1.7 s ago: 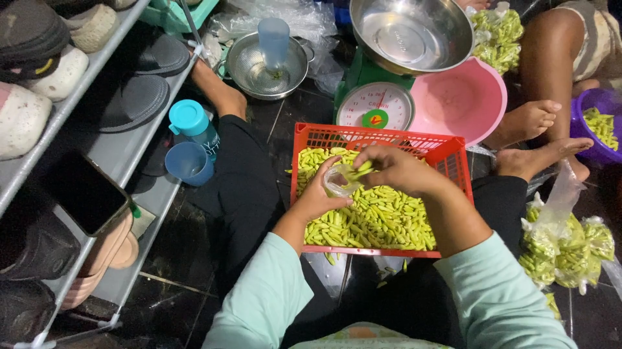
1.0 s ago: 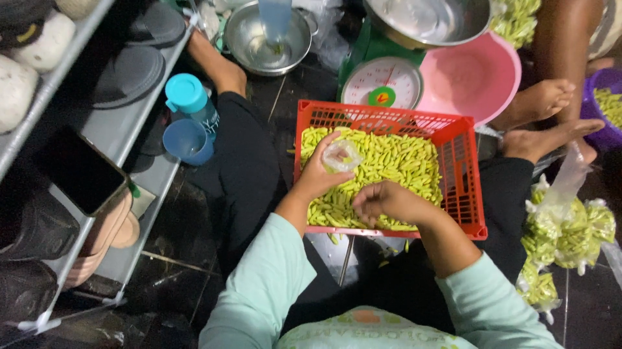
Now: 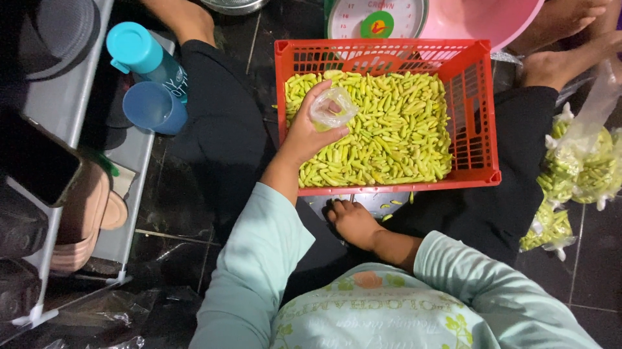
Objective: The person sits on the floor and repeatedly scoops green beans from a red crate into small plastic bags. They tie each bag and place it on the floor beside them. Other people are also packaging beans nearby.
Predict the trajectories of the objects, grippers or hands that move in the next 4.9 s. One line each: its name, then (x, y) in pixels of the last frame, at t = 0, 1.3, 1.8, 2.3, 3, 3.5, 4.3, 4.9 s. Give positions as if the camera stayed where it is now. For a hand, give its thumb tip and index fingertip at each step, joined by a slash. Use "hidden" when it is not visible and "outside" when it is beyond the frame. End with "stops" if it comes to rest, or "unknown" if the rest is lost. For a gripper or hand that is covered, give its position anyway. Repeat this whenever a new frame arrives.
small clear plastic bag of green beans: (331, 110) outside outside stops
left hand: (349, 129)/(327, 78) (349, 136)/(315, 78) (344, 135)/(320, 95) (331, 153)/(322, 129) (331, 149)/(322, 128) (333, 149)/(324, 128) (334, 153)/(325, 131) (337, 153)/(327, 129)
right hand: (337, 217)/(334, 214) outside (381, 114)/(383, 100) (344, 164)/(346, 156) (349, 160)/(351, 151) (349, 161)/(352, 152) (352, 166)/(353, 161) (349, 167)/(352, 163)

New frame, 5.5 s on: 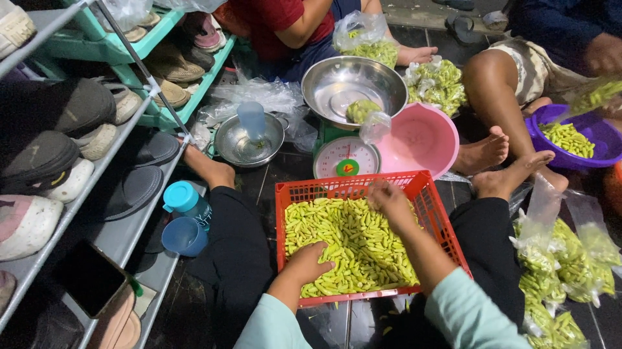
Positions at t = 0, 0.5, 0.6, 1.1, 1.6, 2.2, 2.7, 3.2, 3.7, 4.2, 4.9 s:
small clear plastic bag of green beans: (366, 116) (366, 95) (371, 99) (328, 262) (329, 259) (326, 261) (310, 300) (346, 247) (337, 282) (327, 246) (358, 321)
left hand: (333, 264)/(325, 247) (333, 259)/(325, 243) (331, 257)/(324, 242) (319, 251)/(326, 250) (322, 263)/(319, 248) (307, 262)/(308, 251) (343, 296)/(319, 238) (327, 265)/(326, 261) (323, 290)/(322, 283) (322, 240)/(331, 234) (361, 329)/(363, 329)
right hand: (371, 189)/(370, 190) (393, 79)/(398, 82) (413, 88)/(414, 81) (337, 262)/(329, 257) (348, 253)/(345, 236) (361, 294)/(352, 228) (316, 304)/(310, 289) (382, 309)/(384, 302) (361, 290)/(367, 291) (338, 294)/(327, 295) (372, 302)/(361, 302)

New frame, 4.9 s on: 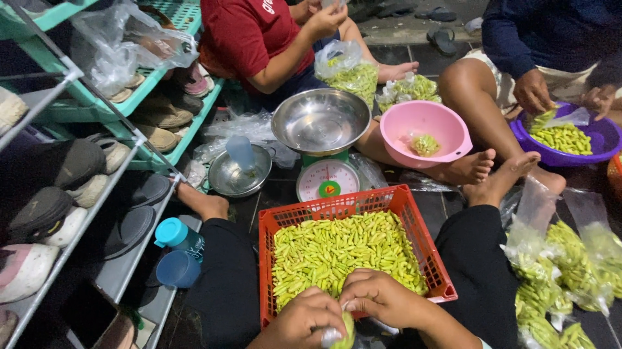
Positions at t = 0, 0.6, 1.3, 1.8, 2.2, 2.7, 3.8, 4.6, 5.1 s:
small clear plastic bag of green beans: (340, 328) (340, 309) (324, 268) (329, 269) (323, 280) (327, 278) (350, 290) (342, 290) (368, 290)
left hand: (339, 334)/(345, 336) (329, 285)/(335, 280) (319, 283)/(322, 280) (333, 285)/(335, 282) (323, 280)/(327, 276) (323, 279)/(314, 269) (353, 300)/(348, 282) (347, 295)/(351, 281) (378, 305)/(374, 283)
right hand: (347, 308)/(341, 310) (340, 287)/(335, 284) (325, 291)/(328, 287) (342, 279)/(343, 274) (334, 281)/(331, 272) (337, 281)/(340, 282) (353, 287)/(357, 290) (341, 288)/(351, 298) (369, 286)/(384, 301)

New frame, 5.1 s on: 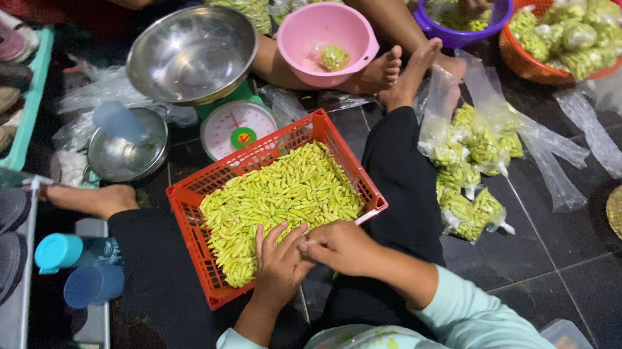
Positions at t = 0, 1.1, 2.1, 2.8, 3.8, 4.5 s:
long clear plastic bag: (440, 100) (412, 97) (232, 235) (254, 227) (267, 229) (236, 240)
left hand: (317, 260)/(308, 238) (303, 245)/(295, 226) (263, 262)/(269, 258) (257, 256)/(262, 252) (261, 254)/(263, 246) (253, 252)/(262, 250)
right hand: (301, 247)/(321, 255) (415, 120)/(410, 123) (286, 247)/(277, 246) (280, 267)/(279, 257) (288, 267)/(282, 253) (278, 253)/(266, 248)

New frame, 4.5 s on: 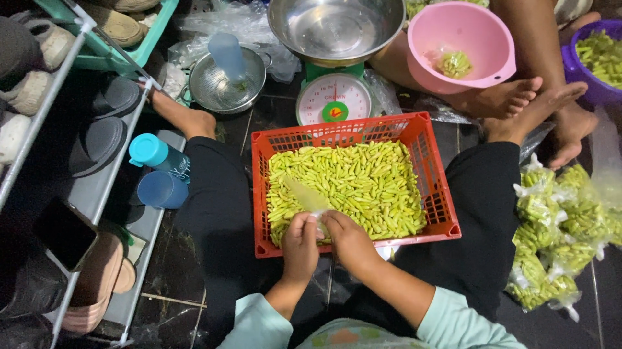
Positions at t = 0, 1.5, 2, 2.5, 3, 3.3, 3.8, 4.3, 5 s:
long clear plastic bag: (310, 201) (336, 201) (334, 192) (329, 187) (329, 188) (331, 189) (331, 188) (326, 188) (331, 186)
left hand: (310, 218)/(318, 220) (340, 208)/(326, 173) (339, 205)/(322, 165) (338, 204)/(313, 163) (342, 202)/(315, 163) (342, 203)/(317, 162) (342, 202)/(315, 162) (343, 199)/(303, 158) (343, 202)/(312, 158)
right hand: (331, 229)/(322, 220) (373, 202)/(377, 183) (355, 183)/(351, 176) (340, 162)/(337, 155) (358, 216)/(358, 194) (372, 217)/(364, 203) (337, 194)/(329, 173) (355, 222)/(362, 184) (372, 218)/(366, 205)

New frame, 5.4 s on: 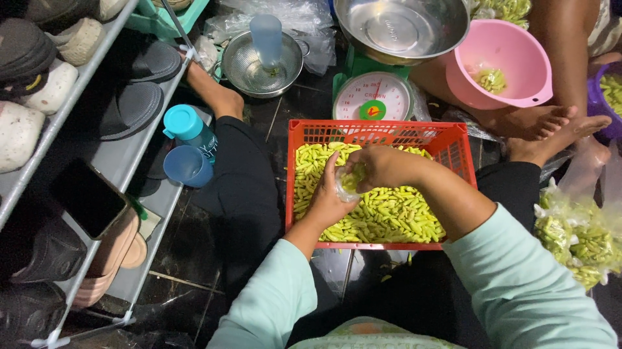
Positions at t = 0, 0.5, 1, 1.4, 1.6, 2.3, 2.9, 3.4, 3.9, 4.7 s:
long clear plastic bag: (349, 182) (348, 184) (353, 177) (352, 175) (351, 176) (354, 176) (351, 179) (356, 167) (419, 25) (432, 42)
left hand: (359, 201)/(337, 153) (359, 198)/(328, 152) (357, 195)/(331, 151) (358, 193)/(329, 150) (358, 192)/(329, 149) (358, 194)/(332, 150) (359, 192)/(332, 150) (364, 195)/(333, 150) (346, 174)/(335, 152) (350, 184)/(337, 162)
right hand: (358, 191)/(350, 173) (368, 159)/(358, 151) (362, 165)/(360, 159) (355, 223)/(359, 201) (359, 236)/(356, 220) (379, 180)/(372, 167) (361, 171)/(356, 164) (370, 147)/(370, 147) outside (422, 165)/(428, 162)

